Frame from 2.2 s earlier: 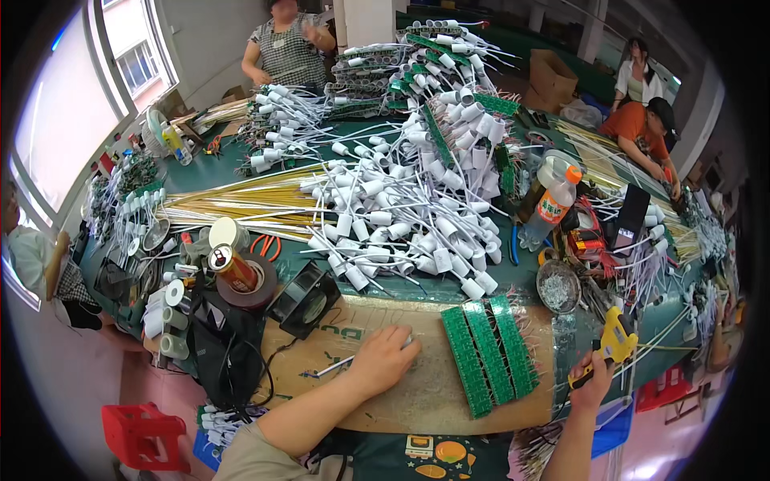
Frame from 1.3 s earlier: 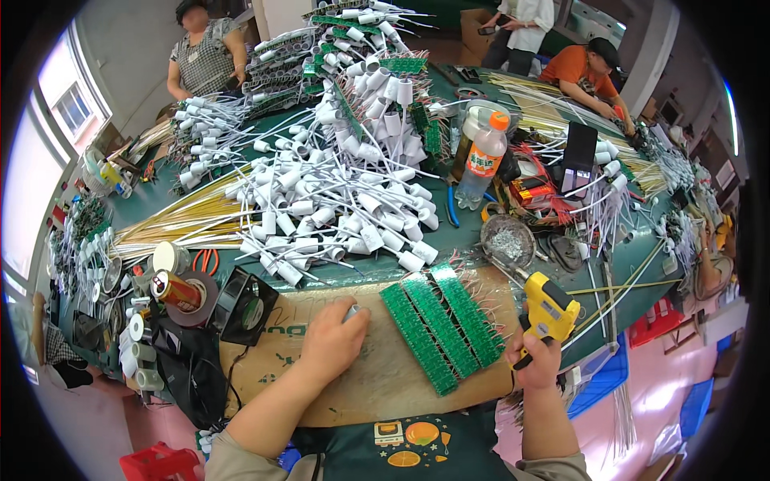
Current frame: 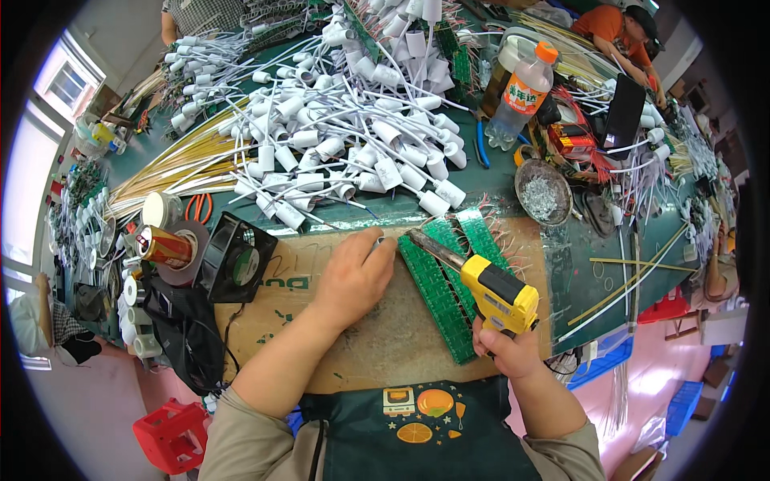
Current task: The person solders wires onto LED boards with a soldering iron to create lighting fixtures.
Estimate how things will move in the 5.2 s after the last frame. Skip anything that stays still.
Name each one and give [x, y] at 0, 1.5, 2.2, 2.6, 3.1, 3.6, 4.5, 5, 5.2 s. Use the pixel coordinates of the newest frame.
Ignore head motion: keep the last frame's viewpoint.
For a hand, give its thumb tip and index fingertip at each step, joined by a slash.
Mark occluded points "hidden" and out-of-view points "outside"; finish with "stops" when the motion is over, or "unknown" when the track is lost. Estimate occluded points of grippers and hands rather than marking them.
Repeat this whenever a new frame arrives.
yellow soldering gun: [497, 295] [493, 288] [498, 290] [495, 289] [495, 289] [498, 289] [561, 278] [517, 282] [517, 281]
left hand: [388, 256]/[392, 242] [388, 257]/[392, 245] [388, 259]/[391, 246] [390, 260]/[391, 246] [390, 260]/[391, 246] [391, 255]/[394, 246] [389, 255]/[393, 243] [379, 247]/[382, 228] [383, 203]/[395, 185]
right hand: [478, 338]/[478, 303] [476, 322]/[472, 300] [480, 325]/[476, 299] [480, 324]/[475, 303] [479, 324]/[474, 304] [480, 323]/[476, 297] [532, 312]/[530, 274] [491, 319]/[492, 262] [489, 318]/[492, 263]

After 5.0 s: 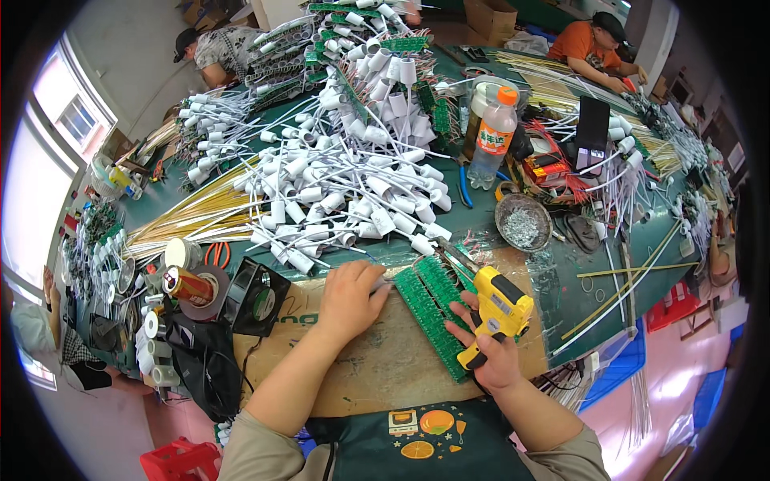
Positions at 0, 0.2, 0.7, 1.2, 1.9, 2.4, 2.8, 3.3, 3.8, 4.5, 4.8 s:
yellow soldering gun: [502, 303] [502, 303] [504, 304] [500, 304] [495, 306] [496, 310] [503, 328] [504, 336] [499, 332] stops
white lamp socket with cable: hidden hidden [373, 204] [378, 322] [369, 321] [367, 320] [380, 312] [387, 301] stops
left hand: [379, 286]/[381, 269] [380, 247]/[389, 231] [371, 210]/[372, 192] [394, 338]/[399, 330] [385, 319]/[382, 313] [378, 314]/[375, 308] [385, 309]/[381, 304] [394, 297]/[389, 294] stops
right hand: [479, 337]/[479, 290] [478, 337]/[479, 290] [482, 336]/[482, 290] [476, 338]/[477, 295] [473, 339]/[472, 300] [474, 345]/[473, 305] [478, 371]/[475, 336] [478, 374]/[480, 337] [479, 368]/[479, 339] [480, 362]/[478, 338] [483, 363]/[479, 334]

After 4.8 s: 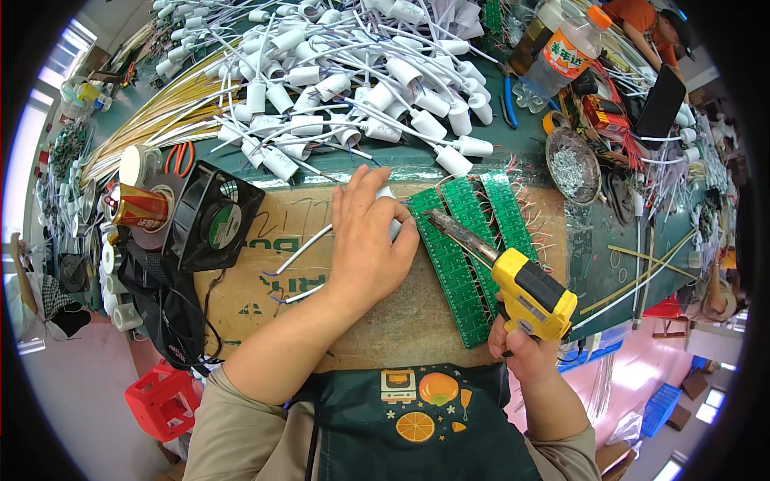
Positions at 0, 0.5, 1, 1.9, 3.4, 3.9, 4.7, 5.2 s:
yellow soldering gun: [532, 295] [526, 290] [524, 291] [578, 298] [588, 301] [592, 304] [584, 317] [538, 296]
white lamp socket with cable: [475, 147] [475, 147] [475, 147] [475, 147] [475, 147] [490, 168] [403, 275] [401, 268]
left hand: [405, 222]/[399, 217] [405, 222]/[399, 217] [405, 219]/[398, 216] [407, 217]/[400, 216] [412, 144]/[432, 133] [392, 197]/[416, 174] [408, 306]/[405, 261] [413, 277]/[409, 230]
right hand: [508, 337]/[501, 290] [500, 332]/[496, 288] [500, 329]/[495, 294] [555, 330]/[541, 280] [565, 319]/[565, 282] [568, 322]/[566, 283] [557, 353]/[552, 294] [512, 338]/[511, 257]

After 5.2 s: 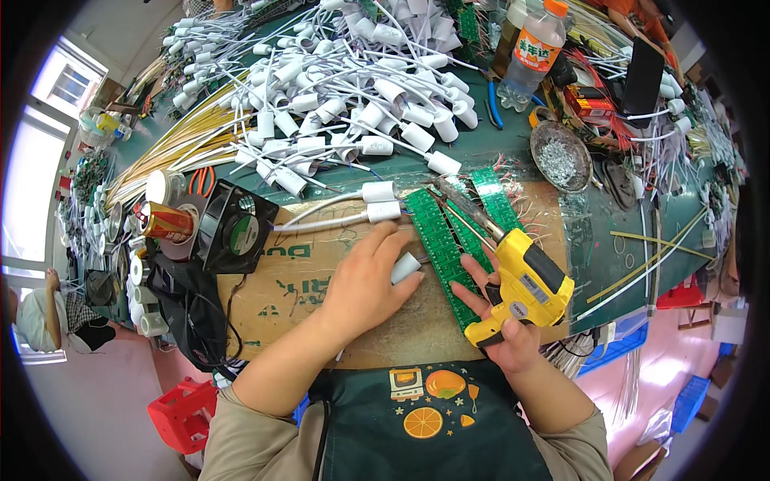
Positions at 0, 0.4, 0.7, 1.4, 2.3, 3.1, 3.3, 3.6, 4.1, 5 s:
yellow soldering gun: [531, 280] [535, 282] [540, 293] [530, 313] [542, 305] [524, 309] [520, 311] [517, 310] [514, 307] [519, 303]
white lamp socket with cable: [404, 267] [401, 256] [394, 236] stops
left hand: [415, 274]/[408, 231] [405, 259]/[408, 241] [405, 246]/[412, 232] stops
right hand: [506, 322]/[503, 247] [514, 325]/[495, 260] [511, 342]/[501, 286] [498, 355]/[498, 311] [517, 346]/[505, 300] [492, 347]/[494, 334] [489, 348]/[493, 310] [486, 345]/[488, 324] [486, 344]/[487, 320] [495, 339]/[489, 306]

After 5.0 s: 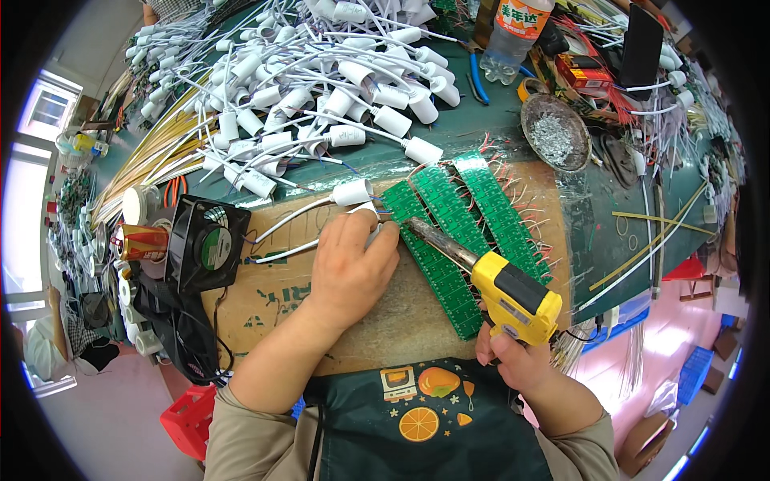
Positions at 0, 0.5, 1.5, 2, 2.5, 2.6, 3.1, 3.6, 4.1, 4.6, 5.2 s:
yellow soldering gun: [515, 299] [510, 300] [629, 236] [613, 265] [613, 262] [611, 261] [609, 259] [612, 261] [594, 301] [535, 325] [528, 318]
white lamp socket with cable: [348, 136] [348, 136] [348, 136] [348, 136] [348, 136] [348, 136] [350, 132] [393, 284] [388, 261] [390, 255] [391, 252]
left hand: [387, 244]/[393, 227] [387, 245]/[392, 231] [382, 245]/[392, 229] [378, 253]/[385, 224] [340, 208]/[333, 187] [338, 173]/[334, 153] [339, 149]/[351, 124] [395, 287]/[396, 271] [396, 256]/[388, 250] [401, 248]/[392, 243] [397, 247]/[388, 243]
right hand: [490, 343]/[483, 302] [488, 337]/[479, 310] [599, 251]/[596, 227] [586, 281]/[586, 245] [587, 278]/[589, 243] [586, 277]/[588, 242] [582, 276]/[586, 241] [586, 279]/[587, 241] [565, 328]/[563, 274] [503, 360]/[500, 352] [497, 354]/[497, 353]

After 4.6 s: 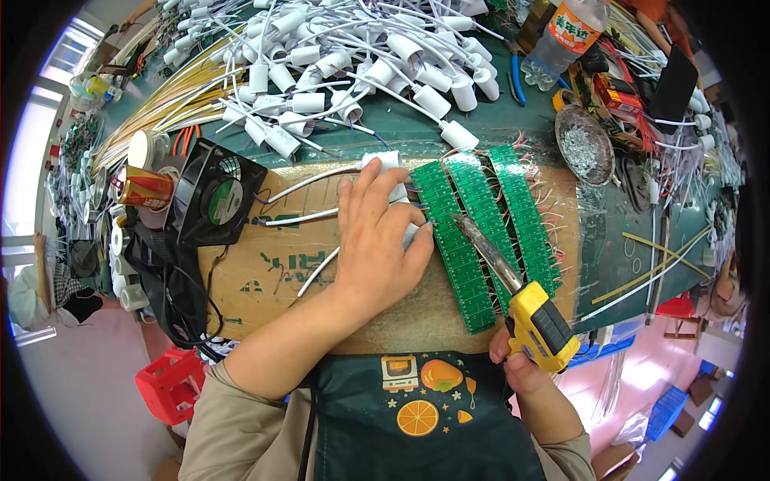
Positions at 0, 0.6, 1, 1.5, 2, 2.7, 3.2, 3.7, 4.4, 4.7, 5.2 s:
white lamp socket with cable: [410, 234] [411, 232] [412, 232] [411, 233] [410, 237] [410, 240] [411, 239] [410, 240] [404, 238] [410, 236] [417, 197]
left hand: [421, 229]/[414, 223] [417, 228]/[410, 222] [420, 228]/[413, 220] [418, 228]/[411, 222] [420, 229]/[416, 221] [419, 234]/[416, 229] [420, 233]/[416, 228] [420, 232]/[417, 227] [385, 272]/[384, 249] [372, 263]/[389, 242] [410, 119]/[428, 109]
right hand: [508, 358]/[503, 350] [501, 351]/[500, 351] [507, 356]/[497, 328] [515, 368]/[505, 320] [512, 367]/[503, 322] [502, 358]/[500, 347] [504, 356]/[498, 342] [519, 359]/[507, 302] [519, 358]/[507, 300] [520, 353]/[510, 297] [522, 350]/[512, 295]

